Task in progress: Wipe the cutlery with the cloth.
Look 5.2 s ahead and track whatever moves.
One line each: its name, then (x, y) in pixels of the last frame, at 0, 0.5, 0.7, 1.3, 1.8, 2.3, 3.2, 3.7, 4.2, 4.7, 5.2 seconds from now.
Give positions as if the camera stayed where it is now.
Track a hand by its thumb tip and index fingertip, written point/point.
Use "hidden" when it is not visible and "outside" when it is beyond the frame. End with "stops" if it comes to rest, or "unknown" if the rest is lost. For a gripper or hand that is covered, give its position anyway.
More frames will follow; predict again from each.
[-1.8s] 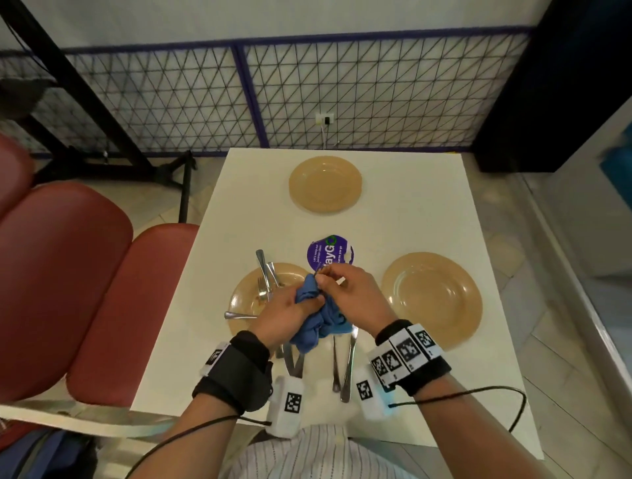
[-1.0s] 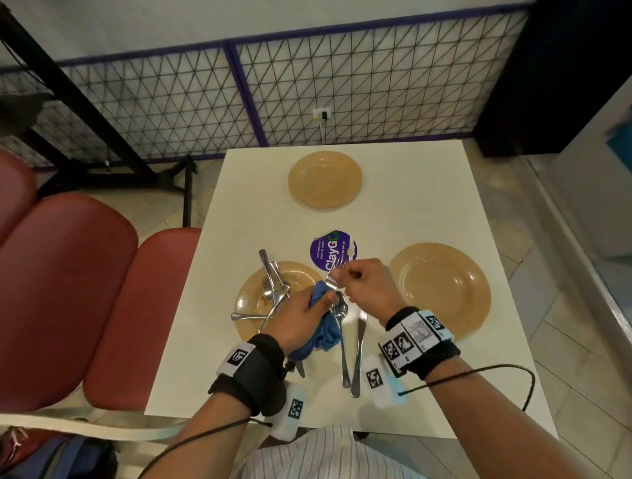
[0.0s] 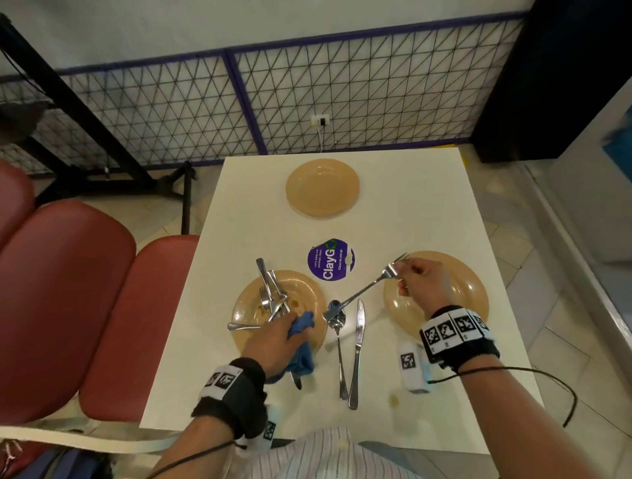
blue cloth: (301, 346) (201, 325) (207, 319) (164, 304) (199, 273) (248, 264) (256, 273) (301, 274) (308, 297) (313, 323) (239, 320)
silver fork: (363, 290) (331, 345) (343, 342) (345, 328) stops
silver fork: (275, 312) (275, 312) (275, 312) (203, 313) (164, 245) (177, 254) (225, 282) (295, 272) (314, 288) (333, 295) (336, 337)
left hand: (311, 321)/(309, 328) (194, 292)/(200, 307) (200, 286)/(207, 298) (146, 266)/(166, 272) (183, 262)/(197, 255) (247, 256)/(245, 244) (266, 281)/(256, 258) (310, 289)/(308, 259) (314, 309)/(314, 285) (320, 328)/(319, 309) (246, 321)/(241, 302)
right hand: (396, 263)/(392, 270) (338, 310)/(341, 318) (350, 305)/(352, 290) (262, 330)/(265, 325) (255, 280)/(249, 281) (259, 294)/(263, 311) (271, 299)/(267, 307) (311, 265)/(306, 260) (335, 267)/(332, 266) (361, 263)/(359, 261) (365, 301)/(362, 303)

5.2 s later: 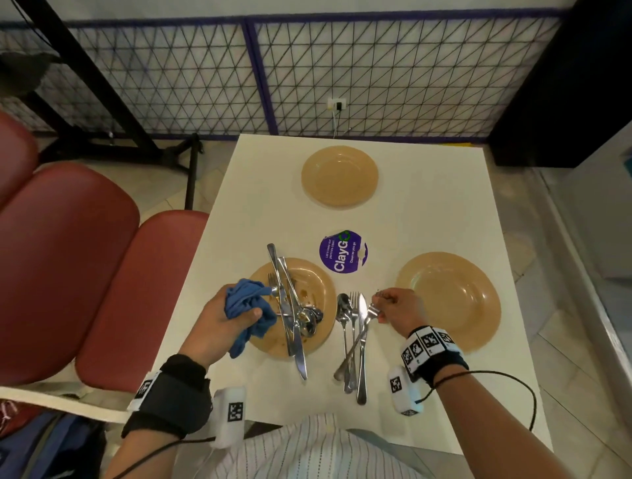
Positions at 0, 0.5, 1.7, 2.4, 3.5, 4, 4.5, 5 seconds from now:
blue cloth: (250, 310) (216, 300) (240, 274) (290, 273) (251, 265) (293, 291) (292, 303) (322, 291)
silver fork: (275, 292) (275, 292) (269, 299) (303, 299) (323, 313) (292, 283) (312, 265) (336, 270)
left hand: (257, 311)/(253, 291) (224, 299)/(219, 283) (236, 276)/(244, 256) (288, 273)/(286, 258) (247, 259)/(247, 249) (293, 270)/(298, 273) (303, 287)/(298, 303) (327, 282)/(321, 294)
right hand: (376, 300)/(373, 302) (347, 296)/(346, 289) (261, 302)/(262, 307) (306, 314)/(306, 332) (333, 325)/(328, 338) (321, 305)/(315, 315) (331, 231)/(325, 235) (341, 258)/(336, 265)

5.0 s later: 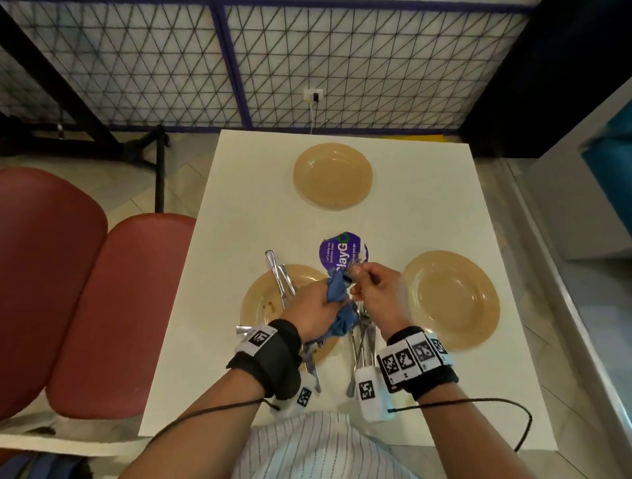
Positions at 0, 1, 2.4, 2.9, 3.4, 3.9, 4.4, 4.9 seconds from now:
blue cloth: (340, 304) (249, 338) (215, 296) (254, 269) (306, 303) (325, 297) (327, 290) (324, 283)
silver fork: (348, 278) (367, 345) hidden hidden hidden hidden hidden hidden
silver table knife: (278, 281) (278, 281) (274, 286) (272, 259) (321, 259) (328, 271) (319, 269) (327, 283)
left hand: (343, 295)/(340, 309) (258, 326)/(252, 326) (221, 298)/(224, 300) (265, 274)/(265, 256) (311, 298)/(310, 300) (331, 286)/(329, 293) (330, 278)/(331, 269) (323, 258)/(329, 258)
right hand: (355, 267)/(349, 275) (365, 323)/(361, 323) (268, 277)/(277, 277) (270, 253)/(272, 251) (324, 245)/(325, 246) (322, 259)/(321, 259) (344, 320)/(344, 329) (348, 335)/(344, 345)

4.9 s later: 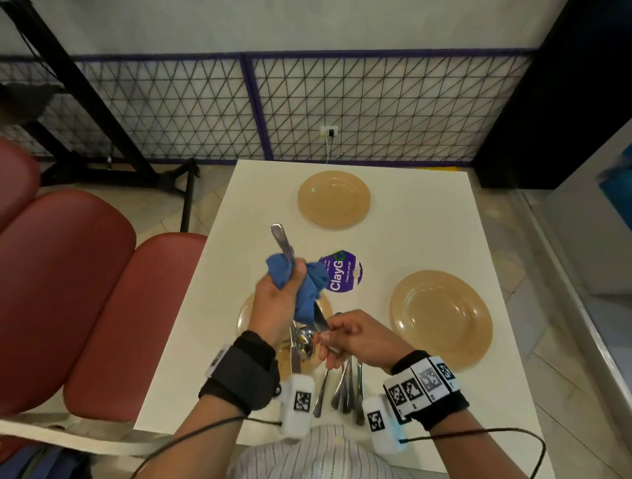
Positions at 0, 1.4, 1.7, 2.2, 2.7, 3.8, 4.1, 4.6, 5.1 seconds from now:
blue cloth: (300, 283) (342, 326) (315, 339) (251, 327) (229, 315) (234, 329) (245, 324) (257, 280) (278, 291)
silver table knife: (303, 283) (367, 306) (384, 316) (362, 360) (354, 320) hidden hidden hidden hidden
silver table knife: (294, 348) (294, 348) (294, 348) (294, 348) (294, 348) (278, 359) (280, 350) (280, 345) (283, 315)
left hand: (299, 261)/(306, 262) (342, 325)/(340, 332) (320, 333)/(319, 339) (258, 319)/(255, 321) (236, 307)/(235, 312) (234, 319)/(240, 312) (238, 318)/(246, 307) (254, 267)/(254, 257) (277, 276)/(282, 270)
right hand: (321, 334)/(318, 345) (393, 282)/(383, 286) (407, 288)/(401, 292) (365, 324)/(367, 337) (332, 331)/(332, 338) (288, 386)/(287, 381) (288, 379)/(286, 370) (291, 379)/(281, 374) (297, 349)/(285, 348)

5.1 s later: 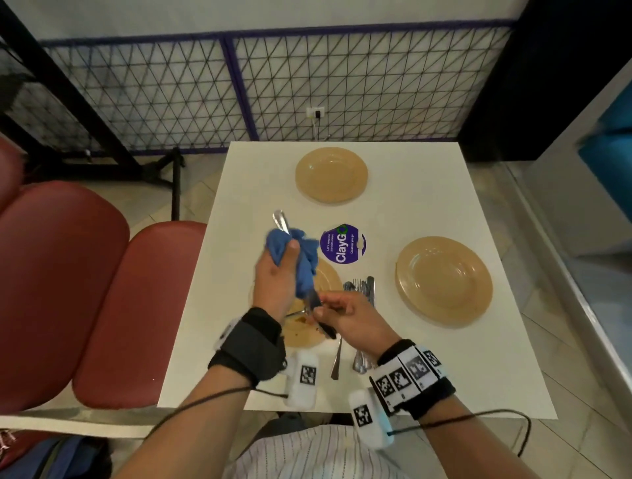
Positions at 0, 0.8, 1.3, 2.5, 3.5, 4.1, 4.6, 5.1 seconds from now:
blue cloth: (295, 257) (336, 302) (327, 323) (261, 311) (244, 305) (276, 289) (285, 288) (253, 256)
silver table knife: (304, 278) (354, 277) (366, 279) (356, 308) (362, 303) stops
silver spoon: (301, 284) (301, 284) (301, 284) (301, 284) (282, 289) (261, 257) (300, 268) (278, 286)
left hand: (294, 242)/(297, 237) (341, 299)/(341, 294) (338, 314)/(334, 314) (266, 300)/(267, 298) (244, 285)/(249, 279) (284, 291)/(285, 270) (278, 303)/(289, 280) (257, 262)/(249, 241)
right hand: (319, 310)/(308, 310) (376, 249)/(368, 254) (384, 261)/(377, 267) (380, 286)/(381, 303) (299, 324)/(304, 324) (296, 313)/(283, 306) (306, 263)/(302, 253) (298, 308)/(294, 317)

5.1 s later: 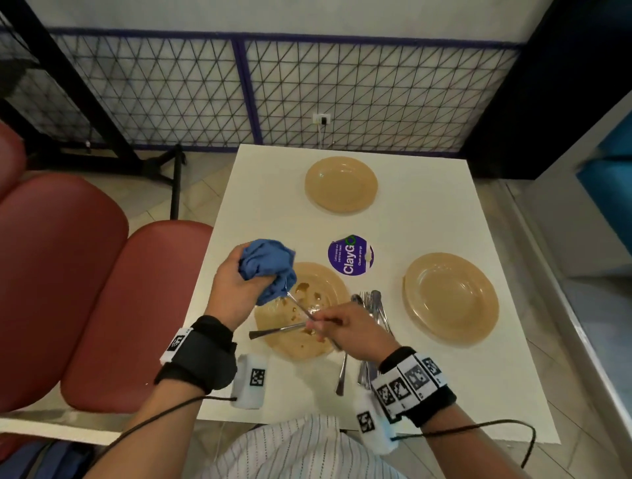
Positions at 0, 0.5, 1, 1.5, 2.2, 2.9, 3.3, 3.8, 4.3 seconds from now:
blue cloth: (268, 267) (306, 267) (324, 277) (312, 286) (276, 300) (251, 310) (231, 306) (287, 268) (303, 252)
silver spoon: (294, 300) (309, 286) (326, 281) (337, 255) (369, 330) hidden hidden hidden hidden
silver spoon: (290, 328) (290, 328) (290, 328) (290, 328) (290, 328) (290, 328) (286, 318) (290, 252) (305, 276)
left hand: (272, 273)/(265, 251) (305, 267)/(310, 263) (325, 279)/(331, 280) (314, 291)/(317, 292) (286, 305)/(278, 287) (255, 305)/(250, 288) (232, 297)/(230, 283) (287, 270)/(288, 239) (306, 249)/(305, 237)
right hand: (312, 323)/(307, 331) (310, 311)/(313, 324) (340, 248)/(339, 261) (360, 244)/(354, 245) (389, 308)/(386, 310) (345, 311)/(344, 303) (328, 317)/(330, 307) (317, 267)/(309, 267) (328, 276)/(327, 278)

